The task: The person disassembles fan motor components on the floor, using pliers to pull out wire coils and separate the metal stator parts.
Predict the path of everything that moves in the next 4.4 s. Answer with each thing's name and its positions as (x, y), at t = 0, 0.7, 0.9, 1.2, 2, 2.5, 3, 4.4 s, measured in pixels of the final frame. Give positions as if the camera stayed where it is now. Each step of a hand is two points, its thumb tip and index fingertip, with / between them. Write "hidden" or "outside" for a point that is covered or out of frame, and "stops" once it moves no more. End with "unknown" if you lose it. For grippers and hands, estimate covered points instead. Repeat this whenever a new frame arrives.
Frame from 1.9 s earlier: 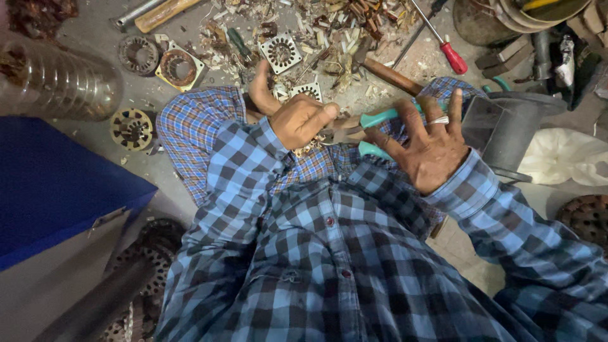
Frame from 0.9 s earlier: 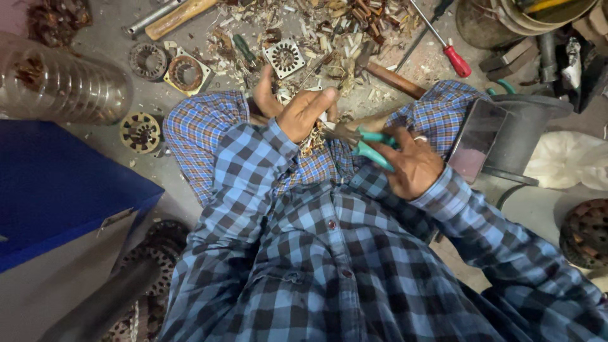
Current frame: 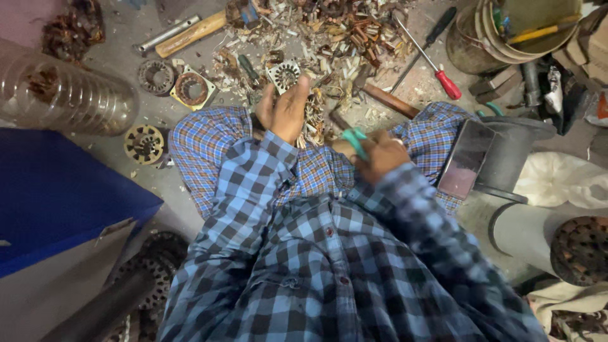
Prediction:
copper wire coil bunch with white insulation: (313, 119) (328, 116) (330, 113) (331, 118) (341, 121) (344, 120) (333, 125) (326, 117)
left hand: (296, 91)/(306, 89) (334, 107)/(335, 101) (333, 104)/(331, 99) (338, 108)/(333, 102) (351, 105)/(350, 106) (351, 112)/(345, 111) (340, 112)/(339, 109) (334, 109)/(328, 107)
right hand: (352, 160)/(354, 143) (348, 98)/(350, 86) (354, 104)/(361, 82) (358, 110)/(361, 88) (365, 105)/(370, 81) (366, 89)/(367, 92) (355, 105)/(357, 111) (342, 109)/(342, 98)

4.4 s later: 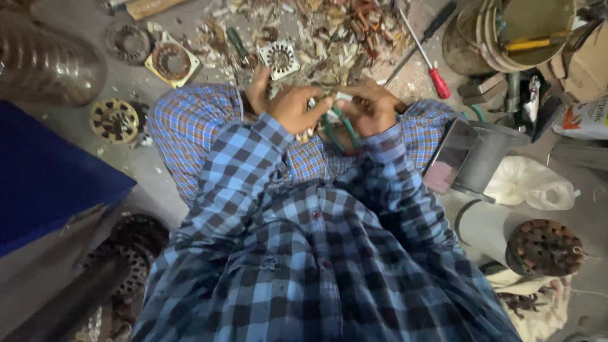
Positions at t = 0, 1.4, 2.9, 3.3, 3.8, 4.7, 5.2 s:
teal-handled pliers: (335, 123) (369, 90) (351, 126) (352, 128) (352, 128) (355, 117) (345, 123)
copper wire coil bunch with white insulation: (321, 109) (312, 87) (324, 78) (327, 77) (323, 76) (316, 92) (320, 103)
left hand: (331, 102)/(324, 99) (321, 79)/(311, 78) (321, 80)/(323, 65) (324, 79)/(326, 65) (313, 75)/(308, 81) (312, 68)/(307, 65) (319, 77)/(323, 81)
right hand: (339, 103)/(340, 91) (383, 109)/(373, 83) (353, 157)/(346, 133) (353, 161)/(345, 133) (355, 156)/(355, 128) (360, 141)/(361, 122) (331, 100)/(335, 91)

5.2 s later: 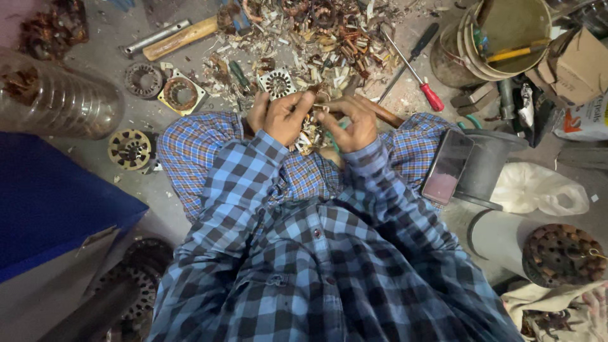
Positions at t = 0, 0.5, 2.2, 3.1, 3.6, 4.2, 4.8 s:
copper wire coil bunch with white insulation: (312, 122) (311, 132) hidden (293, 102) (303, 108) (339, 94) (336, 97)
left hand: (309, 99)/(314, 102) (319, 112)/(319, 117) (287, 92)/(288, 84) (280, 95)/(295, 50) (296, 90)/(312, 76) (330, 98)/(331, 83) (338, 110)/(329, 104)
right hand: (320, 117)/(324, 109) (337, 120)/(336, 111) unknown

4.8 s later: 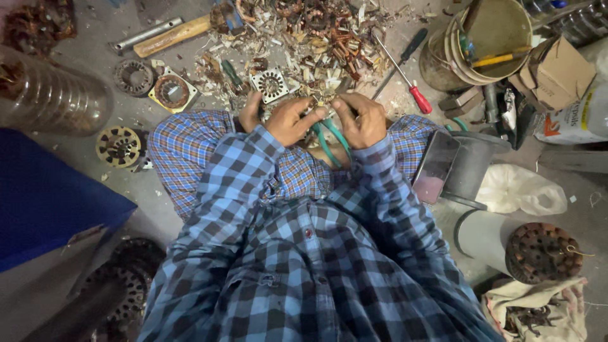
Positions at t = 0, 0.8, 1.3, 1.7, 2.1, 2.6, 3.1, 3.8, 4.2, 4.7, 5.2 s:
copper wire coil bunch with white insulation: (321, 103) (304, 92) (315, 100) (319, 101) (320, 103) (320, 99) (320, 100) (317, 97) (316, 95) (313, 95) (316, 99)
left hand: (323, 115)/(314, 109) (303, 99)/(301, 86) (313, 112)/(314, 100) (309, 106)/(311, 96) (312, 110)/(316, 99) (312, 103)/(309, 100) (313, 105)/(315, 110) (313, 99)/(317, 101) (318, 107)/(315, 102) (321, 118)/(322, 114) (308, 98)/(310, 91)
right hand: (337, 104)/(339, 100) (367, 96)/(366, 94) (321, 101)/(324, 97) (331, 117)/(333, 119) (329, 106)/(332, 96) (327, 102)/(333, 102) (332, 96)/(336, 96) (325, 100)/(325, 93) (326, 93)/(329, 86) (321, 96)/(323, 88) (325, 97)/(325, 90)

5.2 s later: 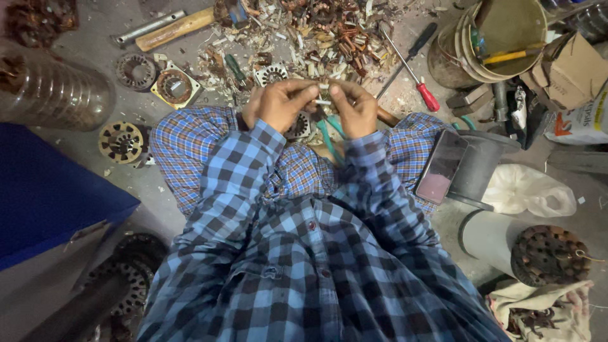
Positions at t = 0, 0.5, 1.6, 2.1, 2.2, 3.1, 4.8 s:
teal-handled pliers: (327, 127) hidden (341, 119) (339, 116) (337, 115) (344, 117) (310, 76)
copper wire coil bunch with white insulation: (322, 93) (322, 86) (309, 80) (320, 87) (320, 83) (314, 77) hidden
left hand: (314, 92)/(317, 84) (312, 91)/(309, 84) (307, 84)/(301, 78) (316, 94)/(310, 78) (313, 87)/(308, 79) (306, 86)/(303, 75) unknown
right hand: (332, 91)/(331, 84) (320, 96)/(320, 95) (333, 133)/(335, 116) (330, 131)/(331, 122) (327, 134)/(328, 125) (337, 137)/(338, 119) (306, 98)/(313, 84)

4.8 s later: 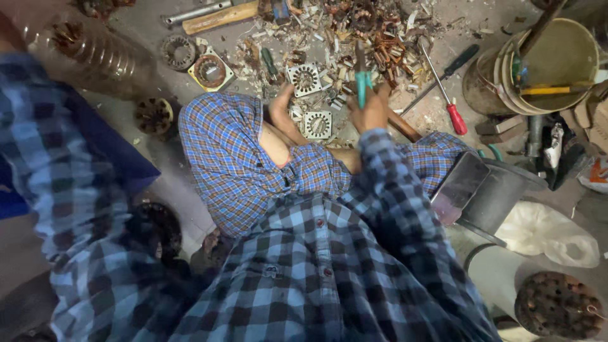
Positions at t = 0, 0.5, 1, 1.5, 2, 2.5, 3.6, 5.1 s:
teal-handled pliers: (362, 81) (386, 75) (424, 103) (407, 111) (400, 108) (380, 147) (378, 149) (386, 143)
copper wire coil bunch with white insulation: hidden hidden (358, 120) (354, 132) (369, 120) (364, 101) (355, 103) (361, 105)
right hand: (352, 101)/(362, 89) (363, 91)/(371, 85) (406, 114)/(406, 118) (399, 121)/(394, 123) (381, 124)/(381, 121) (375, 165)/(370, 147) (375, 165)/(370, 163) (384, 167)/(379, 152)

